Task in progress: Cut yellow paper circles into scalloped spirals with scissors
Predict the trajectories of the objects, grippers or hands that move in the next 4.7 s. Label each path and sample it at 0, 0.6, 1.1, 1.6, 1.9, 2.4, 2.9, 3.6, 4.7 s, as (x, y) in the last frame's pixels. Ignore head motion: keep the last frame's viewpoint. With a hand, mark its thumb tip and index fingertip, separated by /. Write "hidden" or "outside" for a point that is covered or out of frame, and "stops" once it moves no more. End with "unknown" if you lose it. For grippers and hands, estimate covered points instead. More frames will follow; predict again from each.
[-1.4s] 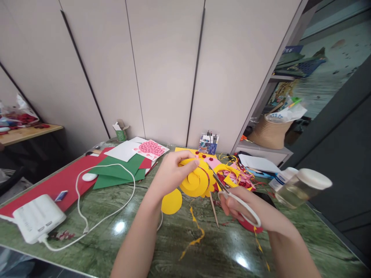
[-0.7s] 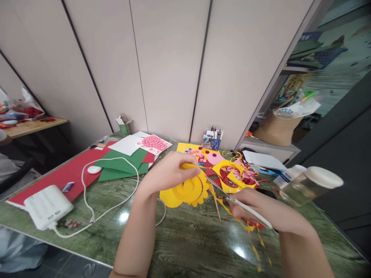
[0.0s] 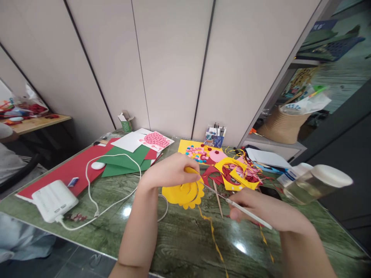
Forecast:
yellow scalloped paper spiral: (187, 189) (184, 192) (182, 193) (194, 179) (203, 169) (211, 165) (213, 167) (218, 163) (216, 160)
white-handled scissors: (231, 202) (229, 205) (228, 206) (235, 198) (237, 189) (239, 184) (240, 186) (241, 184) (242, 182)
left hand: (197, 176)/(196, 183) (197, 182)/(195, 189) (195, 183)/(194, 190) (203, 169)/(200, 174) (207, 153)/(203, 162) (213, 148)/(209, 156) (215, 151)/(213, 159) (210, 159)/(212, 143) (203, 139)/(212, 143)
right hand: (228, 214)/(241, 223) (227, 217)/(237, 227) (226, 217)/(236, 228) (229, 206)/(243, 217) (236, 196)/(234, 210) (245, 191)/(230, 208) (243, 189)/(228, 206) (239, 184)/(227, 199) (239, 182)/(225, 197)

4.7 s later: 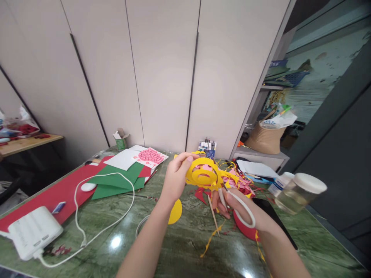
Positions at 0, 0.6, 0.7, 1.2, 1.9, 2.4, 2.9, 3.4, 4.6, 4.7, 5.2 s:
yellow scalloped paper spiral: (203, 175) (201, 178) (203, 179) (204, 180) (206, 182) (204, 184) (196, 187) (203, 176) (190, 189) (188, 191) (183, 199)
white-handled scissors: (227, 194) (225, 197) (225, 197) (226, 199) (226, 200) (225, 199) (223, 200) (227, 194) (228, 203) (228, 204) (227, 211)
left hand: (191, 157)/(199, 160) (198, 161)/(196, 167) (198, 161)/(196, 168) (199, 161)/(197, 169) (203, 163)/(201, 172) (200, 165)/(197, 172) (198, 168)/(195, 175) (199, 161)/(197, 165) (195, 170)/(191, 176) (195, 172)/(191, 179) (193, 182)/(191, 187)
right hand: (224, 194)/(215, 210) (222, 201)/(216, 217) (222, 201)/(215, 217) (226, 202)/(217, 220) (219, 198)/(217, 215) (220, 200)/(218, 218) (218, 202)/(220, 221) (220, 195)/(221, 211) (225, 210)/(230, 225) (225, 213)/(233, 227) (226, 225)/(233, 235)

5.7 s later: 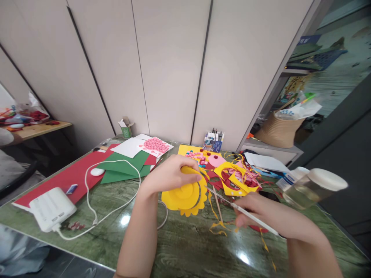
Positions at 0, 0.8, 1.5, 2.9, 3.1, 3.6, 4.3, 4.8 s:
yellow scalloped paper spiral: (187, 192) (186, 192) (190, 189) (218, 173) (218, 174) (214, 174) (205, 176) (198, 184)
white-handled scissors: (235, 206) (233, 207) (235, 203) (240, 192) (240, 193) (239, 193) (236, 192) (237, 197)
left hand: (200, 176)/(197, 182) (199, 180)/(198, 184) (202, 173)/(198, 178) (217, 153)/(212, 162) (217, 153)/(212, 162) (213, 154)/(209, 162) (208, 159)/(203, 165) (207, 167)/(202, 174)
right hand: (236, 220)/(239, 231) (235, 221)/(239, 230) (230, 215)/(243, 224) (234, 190)/(227, 207) (233, 190)/(227, 207) (233, 192)/(230, 209) (235, 197)/(237, 214) (234, 204)/(242, 219)

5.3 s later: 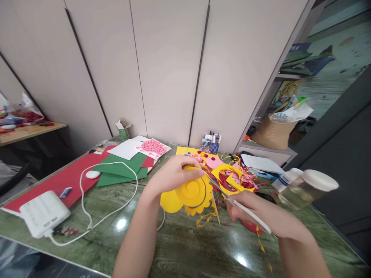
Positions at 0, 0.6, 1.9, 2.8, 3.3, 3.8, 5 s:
yellow scalloped paper spiral: (194, 190) (189, 195) (178, 205) (200, 177) (212, 174) (216, 173) (220, 176)
white-handled scissors: (232, 200) (230, 205) (226, 214) (229, 194) (234, 193) (234, 192) (238, 197)
left hand: (204, 172)/(199, 179) (200, 175)/(195, 184) (195, 192)/(196, 200) (203, 160)/(201, 170) (211, 155)/(208, 167) stops
right hand: (233, 208)/(238, 223) (226, 214)/(237, 225) (225, 227)/(230, 238) (226, 199)/(226, 216) (227, 192)/(222, 210) (225, 192)/(226, 208) (230, 194)/(226, 211)

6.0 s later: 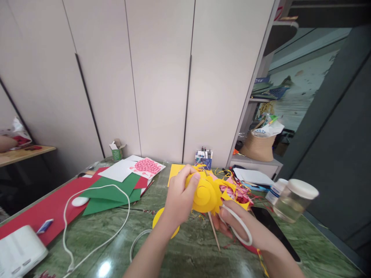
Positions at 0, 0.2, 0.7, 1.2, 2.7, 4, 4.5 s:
yellow scalloped paper spiral: (203, 193) (203, 193) (202, 192) (202, 193) (185, 201) (182, 205) (182, 205)
white-handled scissors: (227, 211) (227, 210) (227, 208) (227, 208) (224, 216) stops
left hand: (198, 174)/(197, 183) (198, 174)/(197, 184) (196, 173)/(194, 181) (198, 175)/(197, 183) (194, 182)/(192, 190) (194, 189)/(194, 197) (195, 187)/(194, 195)
right hand: (218, 209)/(218, 230) (220, 210)/(220, 232) (218, 209)/(220, 228) (221, 209)/(219, 226) (223, 231)/(231, 240) (225, 232)/(227, 244) (224, 232)/(229, 242)

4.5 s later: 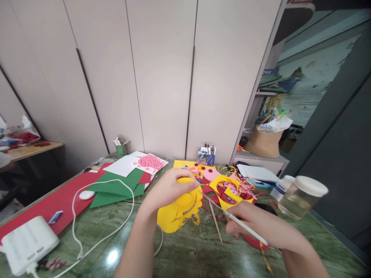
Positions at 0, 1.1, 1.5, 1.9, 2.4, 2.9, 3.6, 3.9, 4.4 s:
yellow scalloped paper spiral: (185, 200) (206, 186) (205, 186) (202, 187) (194, 188) (190, 185) (194, 184) (192, 185) (188, 189)
white-handled scissors: (228, 214) (228, 206) (227, 206) (226, 204) (224, 204) (224, 202) (226, 201) (226, 202) (227, 208)
left hand: (198, 182)/(197, 191) (204, 167)/(198, 182) (203, 167)/(197, 182) (202, 167)/(197, 182) (200, 170)/(194, 183) (195, 172)/(195, 177) (195, 170)/(196, 166) (194, 171)/(195, 168) (193, 175)/(197, 174)
right hand: (228, 227)/(233, 237) (223, 205)/(220, 224) (222, 205)/(220, 224) (221, 207)/(221, 226) (219, 209)/(223, 227) (217, 208)/(226, 225) (218, 206)/(228, 223) (222, 208)/(228, 224) (222, 217)/(235, 229)

